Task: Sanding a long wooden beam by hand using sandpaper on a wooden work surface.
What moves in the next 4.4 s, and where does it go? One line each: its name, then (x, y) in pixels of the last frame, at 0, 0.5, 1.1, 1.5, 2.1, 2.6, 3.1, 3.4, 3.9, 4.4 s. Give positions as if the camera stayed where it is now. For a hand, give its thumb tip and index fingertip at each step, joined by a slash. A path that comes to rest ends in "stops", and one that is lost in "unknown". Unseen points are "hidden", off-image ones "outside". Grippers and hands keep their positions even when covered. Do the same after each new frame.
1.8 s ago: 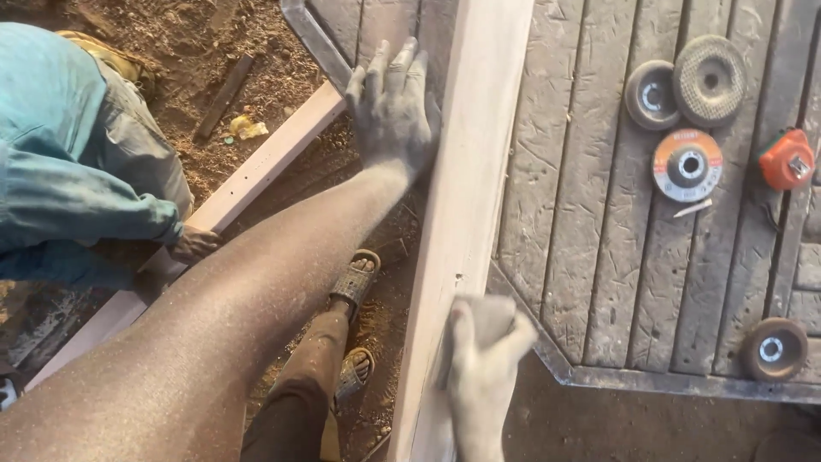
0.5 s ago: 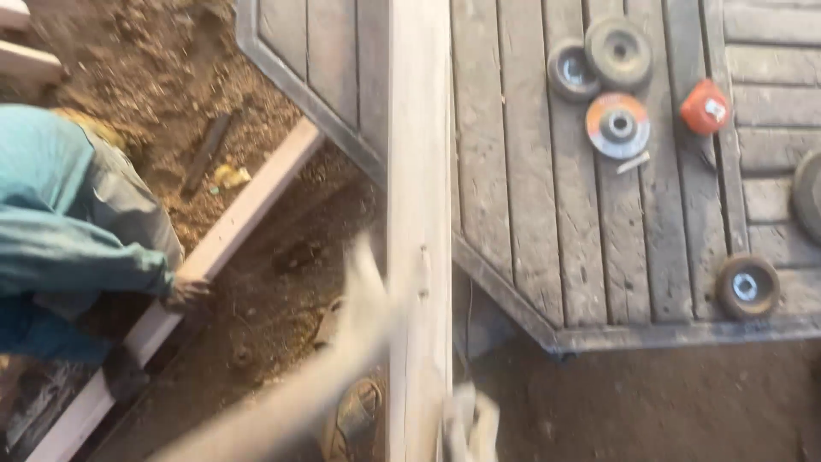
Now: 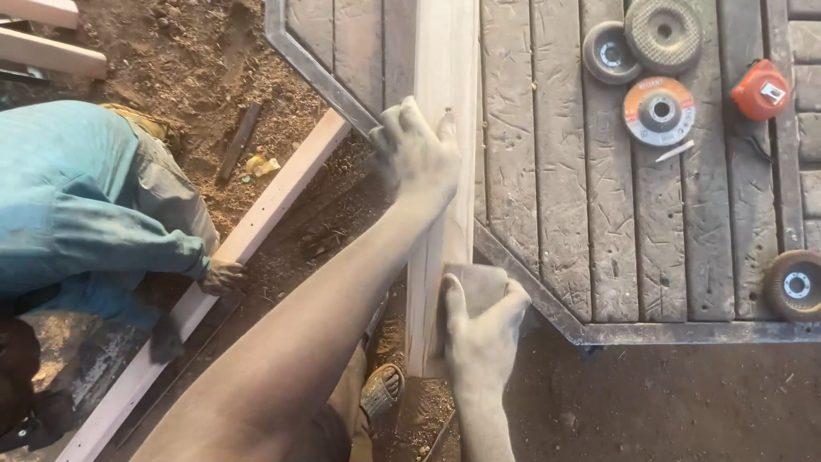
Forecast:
long pale wooden beam: (446, 64) (452, 61) (448, 72) (447, 73) (446, 79) (450, 83) (448, 86) (448, 83) (446, 79) (444, 73)
piece of sandpaper: (477, 290) (472, 290) (440, 331) (446, 366) (432, 367) (445, 319) (452, 301) (449, 349) (451, 293) (448, 329)
left hand: (450, 119)/(413, 104) (449, 109)/(409, 96) (445, 109)/(408, 96) (445, 111)/(408, 99) (443, 112)/(410, 105) (443, 113)/(413, 107) (442, 112)/(413, 107) (443, 112)/(411, 105) (446, 113)/(412, 103) (421, 111)/(415, 104)
right hand: (450, 283)/(500, 290) (442, 285)/(491, 283) (413, 320)/(481, 303) (415, 352)/(484, 335) (408, 356)/(455, 347) (423, 313)/(461, 300) (428, 304)/(473, 295) (425, 336)/(470, 325) (432, 286)/(468, 276) (425, 319)/(477, 302)

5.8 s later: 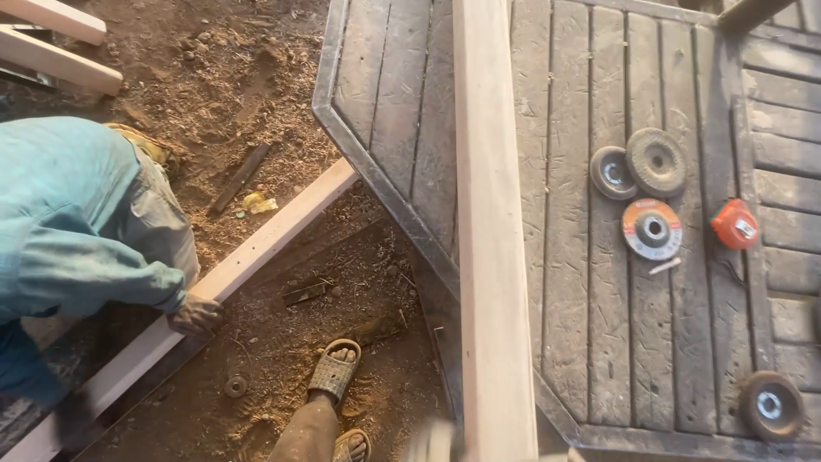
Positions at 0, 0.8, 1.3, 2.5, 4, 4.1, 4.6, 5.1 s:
long pale wooden beam: hidden (475, 126) (475, 126) (478, 61) (457, 54) stops
piece of sandpaper: hidden (506, 51) (499, 101) (473, 107) (491, 52) (497, 39) (481, 28) (497, 36)
left hand: (466, 354)/(468, 344) (428, 104)/(437, 80) (433, 125)/(441, 69) (438, 111)/(436, 87) (421, 76)/(419, 49) (421, 76)/(419, 48) (413, 77)/(415, 49) (422, 45)/(411, 30)

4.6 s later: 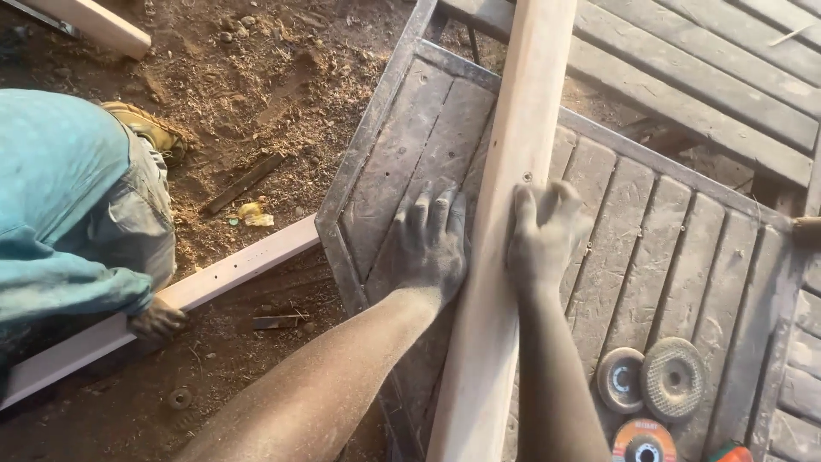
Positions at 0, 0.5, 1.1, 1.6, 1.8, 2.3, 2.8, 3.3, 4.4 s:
piece of sandpaper: (541, 203) (557, 218) (530, 185) (542, 191) (518, 251) (538, 163) (508, 330) (559, 166) (560, 232)
left hand: (450, 219)/(462, 190) (470, 202)/(462, 184) (461, 202)/(467, 183) (458, 218)/(465, 191) (458, 221)/(462, 193) (464, 215)/(464, 194) (460, 212)/(462, 191) (470, 209)/(467, 189) (459, 215)/(465, 189)
right hand: (521, 201)/(555, 192) (536, 207)/(572, 205) (504, 180)/(555, 179) (510, 192)/(562, 188) (492, 238)/(547, 224) (520, 152)/(530, 160) (457, 368)/(488, 321) (513, 200)/(525, 159) (524, 252)/(532, 211)

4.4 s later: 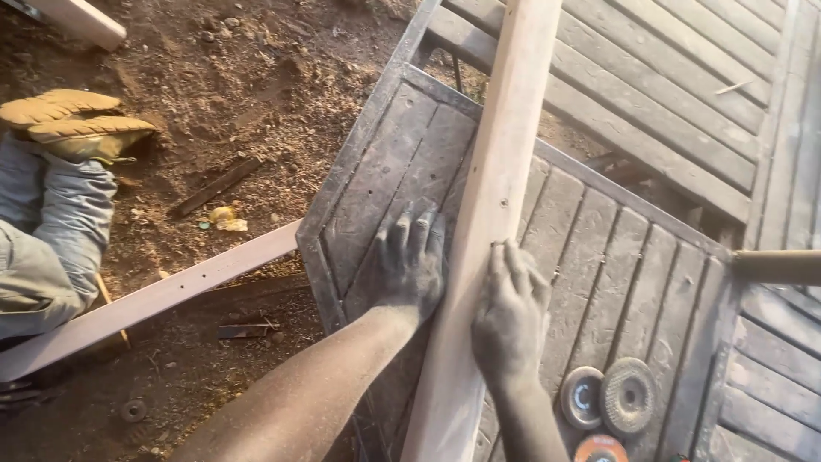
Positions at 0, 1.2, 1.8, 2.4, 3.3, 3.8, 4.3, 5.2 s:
piece of sandpaper: (521, 259) (542, 176) (524, 197) (529, 175) (538, 74) (512, 150) (507, 184) (508, 186)
left hand: (427, 239)/(435, 214) (420, 235)/(427, 213) (434, 234)/(442, 211) (433, 233)/(440, 210) (433, 255)/(453, 213) (472, 79)/(454, 82) (462, 89)/(456, 92) (470, 98)/(453, 93)
right hand: (488, 276)/(496, 237) (515, 216)/(514, 172) (511, 222)/(510, 177) (509, 211)/(508, 165) (517, 106)/(514, 73) (486, 173)/(499, 146) (472, 201)/(489, 170) (473, 214)/(482, 172)

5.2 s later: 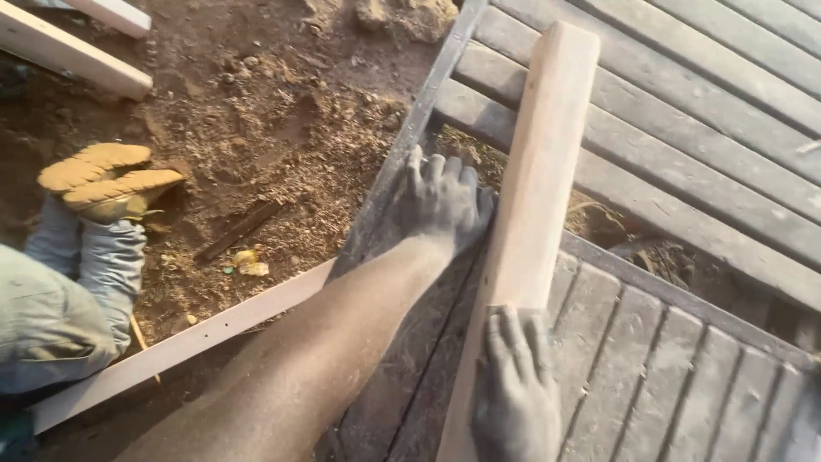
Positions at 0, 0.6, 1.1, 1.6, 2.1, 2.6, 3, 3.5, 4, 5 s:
long pale wooden beam: (470, 417) (470, 417) (470, 417) (470, 417) (470, 417) (470, 417) (470, 417) (470, 417) (459, 394) (498, 450)
piece of sandpaper: (523, 321) (533, 259) (527, 300) (539, 291) (560, 240) (555, 325) (583, 135) (559, 221) (564, 258) (569, 379)
left hand: (486, 187)/(467, 177) (493, 182)/(466, 178) (496, 182)/(466, 183) (496, 182)/(469, 178) (498, 184)/(468, 179) (507, 174)/(466, 176) (500, 159)/(470, 175) (491, 159)/(471, 175) (494, 160)/(468, 177) (488, 215)/(476, 166)
right hand: (482, 348)/(492, 305) (493, 292)/(507, 251) (477, 327)/(500, 288) (516, 329)/(512, 281) (537, 290)/(527, 231) (489, 345)/(520, 313) (538, 163)/(564, 129) (483, 270)/(556, 205) (485, 300)/(553, 247) (500, 407)/(546, 369)

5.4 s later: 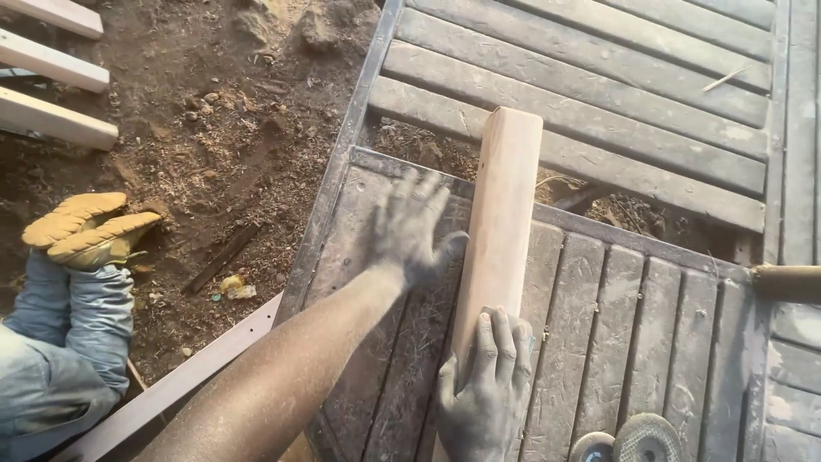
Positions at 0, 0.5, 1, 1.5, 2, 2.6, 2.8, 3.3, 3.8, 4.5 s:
long pale wooden beam: (459, 430) (449, 448) (454, 429) (457, 440) (456, 429) (447, 423) (460, 406) (464, 395) stops
piece of sandpaper: (512, 326) (505, 371) (520, 317) (514, 285) (523, 256) (512, 316) (515, 272) (532, 193) (539, 158) (534, 113)
left hand: (461, 234)/(445, 185) (481, 268)/(465, 212) (478, 266)/(463, 212) (477, 267)/(458, 221) (477, 268)/(462, 213) (476, 266)/(462, 215) (478, 265)/(460, 220) (473, 269)/(460, 216) (476, 266)/(462, 217) (480, 266)/(460, 223)
right hand: (453, 357)/(486, 315) (464, 395)/(474, 356) (513, 371)/(493, 303) (513, 344)/(491, 277) (519, 317)/(493, 249) (489, 364)/(482, 300) (495, 313)/(493, 260) (516, 239)/(504, 191) (526, 201)/(513, 159) (540, 154)/(528, 110)

